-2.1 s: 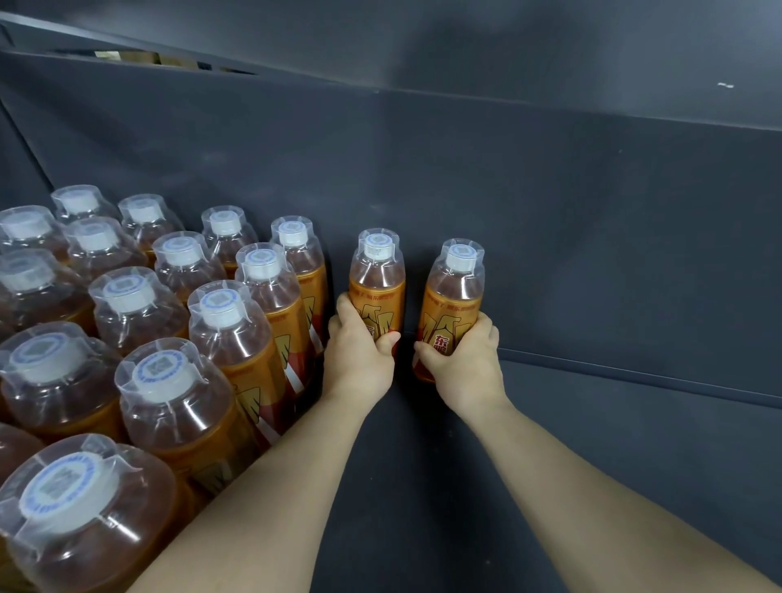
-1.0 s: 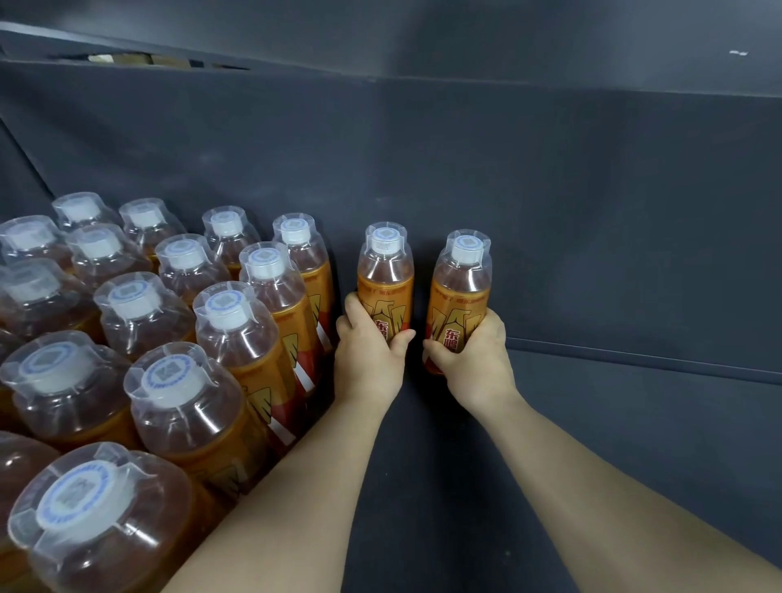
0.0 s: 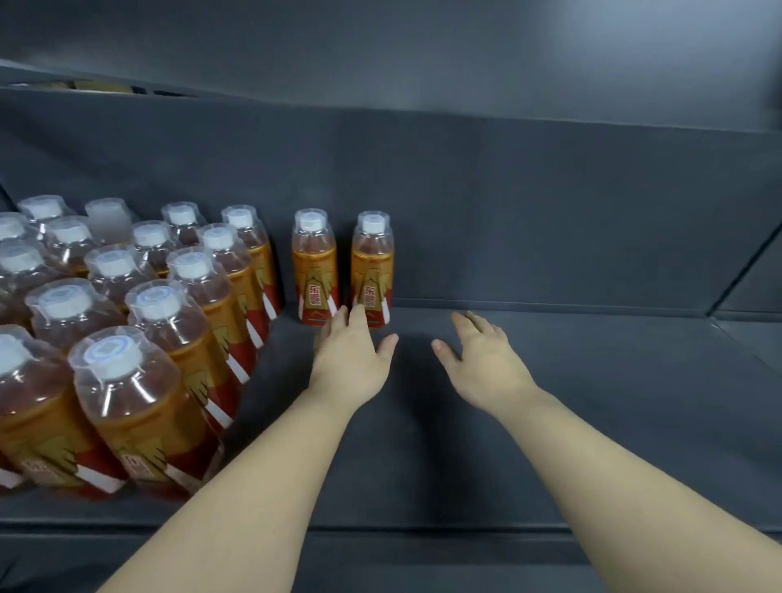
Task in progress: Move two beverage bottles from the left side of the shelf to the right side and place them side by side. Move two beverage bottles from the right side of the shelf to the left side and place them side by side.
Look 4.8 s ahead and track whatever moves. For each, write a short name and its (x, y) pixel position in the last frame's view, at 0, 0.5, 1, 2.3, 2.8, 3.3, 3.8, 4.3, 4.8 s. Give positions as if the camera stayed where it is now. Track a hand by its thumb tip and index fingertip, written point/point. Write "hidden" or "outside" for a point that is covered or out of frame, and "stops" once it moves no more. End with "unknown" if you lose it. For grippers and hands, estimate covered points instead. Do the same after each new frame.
left hand: (393, 330)/(358, 297) (665, 442)/(607, 372) outside outside outside outside outside outside outside
right hand: (436, 336)/(456, 306) (709, 455)/(720, 417) outside outside outside outside outside outside outside

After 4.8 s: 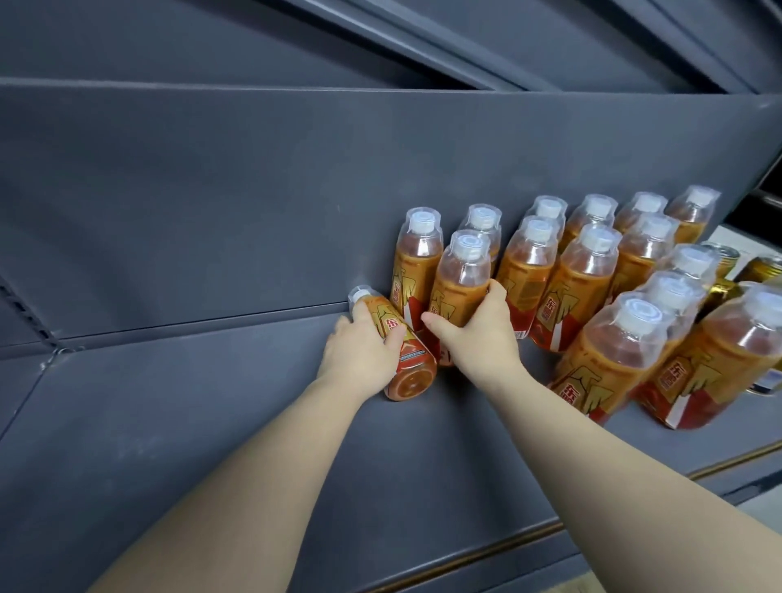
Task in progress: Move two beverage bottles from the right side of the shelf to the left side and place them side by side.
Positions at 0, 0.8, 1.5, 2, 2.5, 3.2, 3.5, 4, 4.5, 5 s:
orange drink bottle with clear cap: (393, 342) (385, 327) (378, 330) (371, 336) (371, 335) (344, 344) (319, 373) (229, 576) hidden hidden
orange drink bottle with clear cap: (458, 296) (456, 297) (453, 313) (453, 310) (451, 311) (432, 345) (416, 376) (374, 549) outside hidden
left hand: (400, 320)/(362, 304) (397, 309)/(347, 290) (399, 356)/(349, 298) (406, 361)/(351, 311) (409, 365)/(352, 314) (378, 367)/(322, 318) (357, 399)/(291, 345) outside/(165, 535) unknown
right hand: (420, 313)/(475, 280) (427, 307)/(471, 282) (426, 324)/(469, 289) (424, 327)/(465, 296) (425, 327)/(465, 297) (406, 362)/(444, 319) (392, 398)/(426, 340) (348, 590)/(378, 463) outside unknown

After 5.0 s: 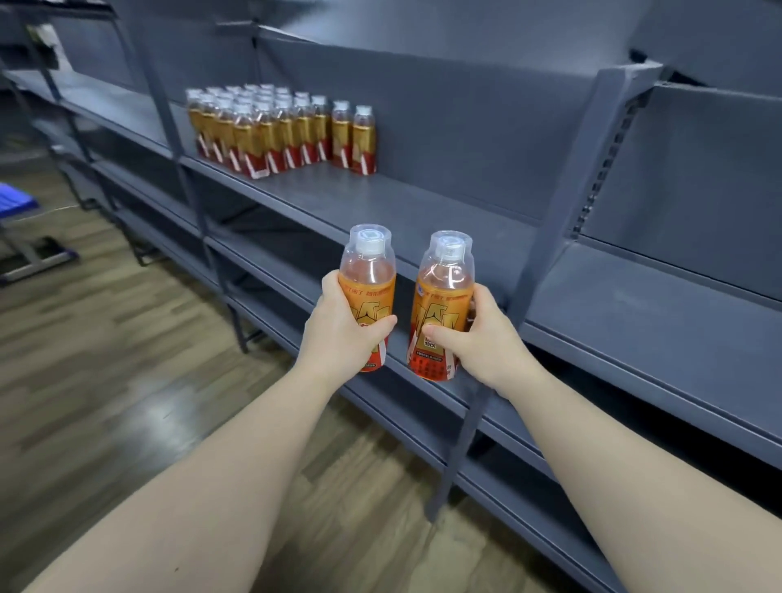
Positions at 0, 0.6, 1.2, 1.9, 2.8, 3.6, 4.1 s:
orange drink bottle with clear cap: (367, 297) (274, 246) (237, 194) (251, 147) (321, 139) (331, 146) (335, 144)
orange drink bottle with clear cap: (441, 306) (335, 243) (284, 189) (297, 147) (348, 147) (353, 151) (356, 150)
left hand: (394, 314)/(351, 273) (301, 258)/(263, 232) (259, 205)/(226, 184) (267, 155)/(244, 135) (327, 147)/(318, 129) (333, 159)/(323, 144) (336, 157)/(328, 143)
right hand: (424, 323)/(448, 284) (322, 258)/(338, 227) (274, 200)/(287, 179) (286, 154)/(304, 139) (336, 150)/(361, 142) (334, 158)/(362, 152) (340, 157)/(364, 153)

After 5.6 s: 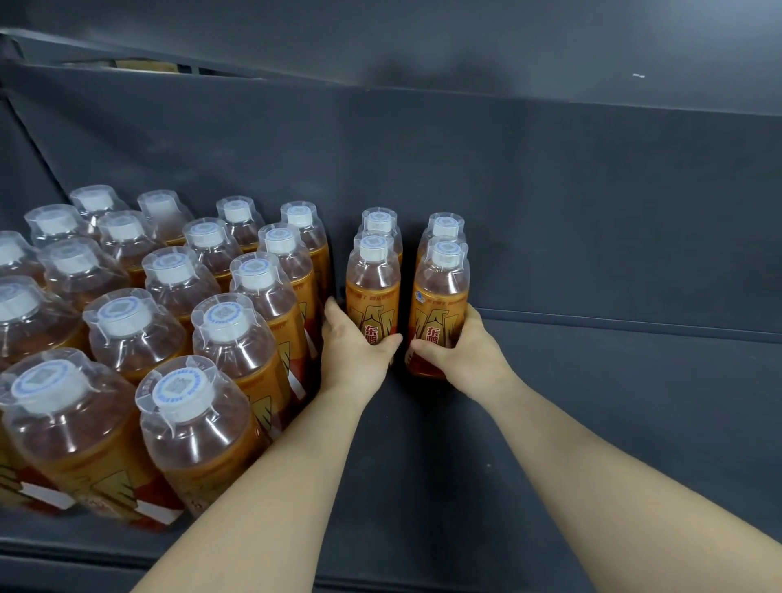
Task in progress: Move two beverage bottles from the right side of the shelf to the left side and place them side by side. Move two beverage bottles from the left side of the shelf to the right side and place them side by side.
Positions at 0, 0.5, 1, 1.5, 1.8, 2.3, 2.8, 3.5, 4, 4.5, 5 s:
left hand: (398, 334)/(332, 293) (400, 355)/(349, 321) (651, 440)/(589, 370) outside unknown
right hand: (411, 342)/(450, 308) (450, 381)/(487, 330) (678, 474)/(694, 417) outside unknown

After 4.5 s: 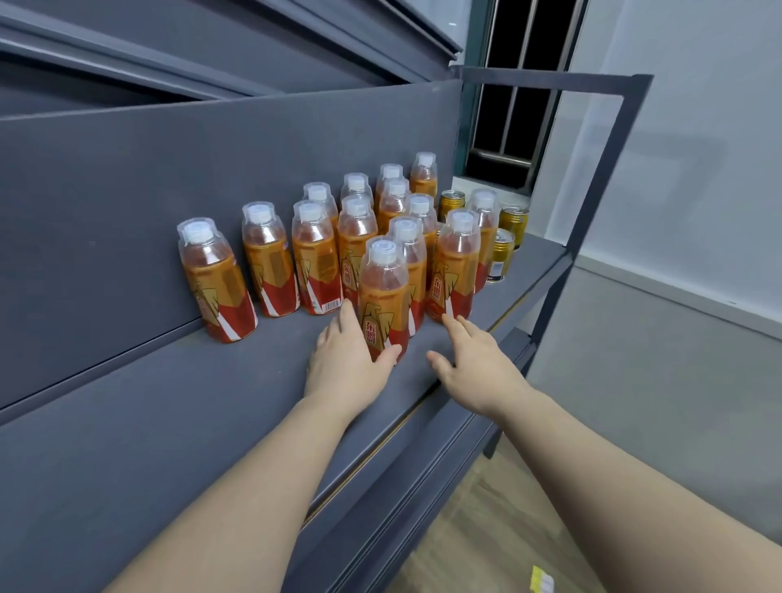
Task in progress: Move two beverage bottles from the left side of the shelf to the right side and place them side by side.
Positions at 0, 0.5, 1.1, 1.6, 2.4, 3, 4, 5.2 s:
orange drink bottle with clear cap: (384, 300) (382, 300) (332, 302) (333, 302) (255, 380) outside hidden hidden
orange drink bottle with clear cap: (412, 269) (412, 269) (402, 278) (402, 277) (335, 335) (186, 590) hidden hidden
left hand: (400, 341)/(346, 292) (412, 320)/(354, 285) (359, 319)/(305, 289) (360, 323)/(306, 291) (292, 391)/(219, 362) outside unknown
right hand: (428, 347)/(446, 306) (413, 317)/(433, 272) (379, 297)/(418, 261) (380, 293)/(412, 266) (310, 367)/(337, 321) outside/(205, 538) unknown

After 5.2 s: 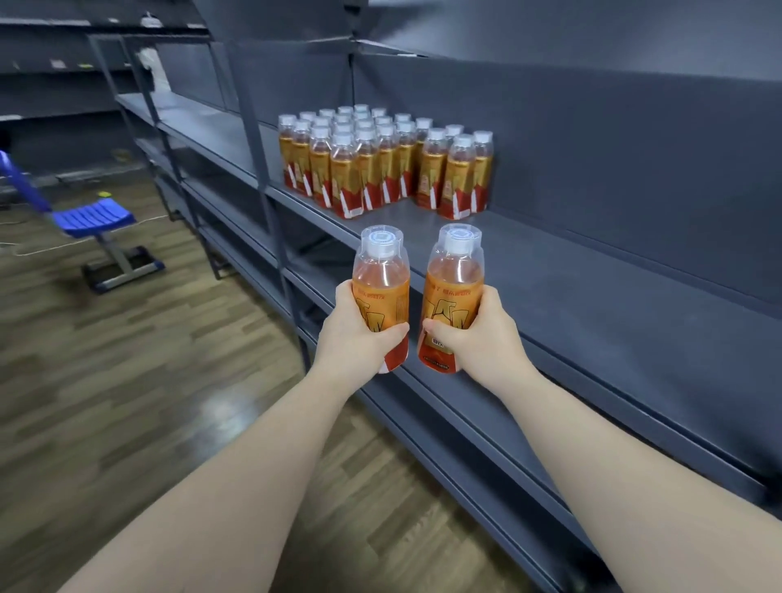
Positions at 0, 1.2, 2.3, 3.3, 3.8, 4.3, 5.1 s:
orange drink bottle with clear cap: (381, 298) (371, 187) (414, 179) (420, 178) stops
orange drink bottle with clear cap: (451, 298) (423, 192) (440, 189) (447, 191) stops
left hand: (406, 323)/(367, 284) (383, 199)/(364, 176) (419, 192)/(410, 172) (420, 198)/(411, 174) stops
right hand: (425, 317)/(457, 290) (402, 199)/(434, 189) (416, 194)/(451, 188) (422, 196)/(458, 194) stops

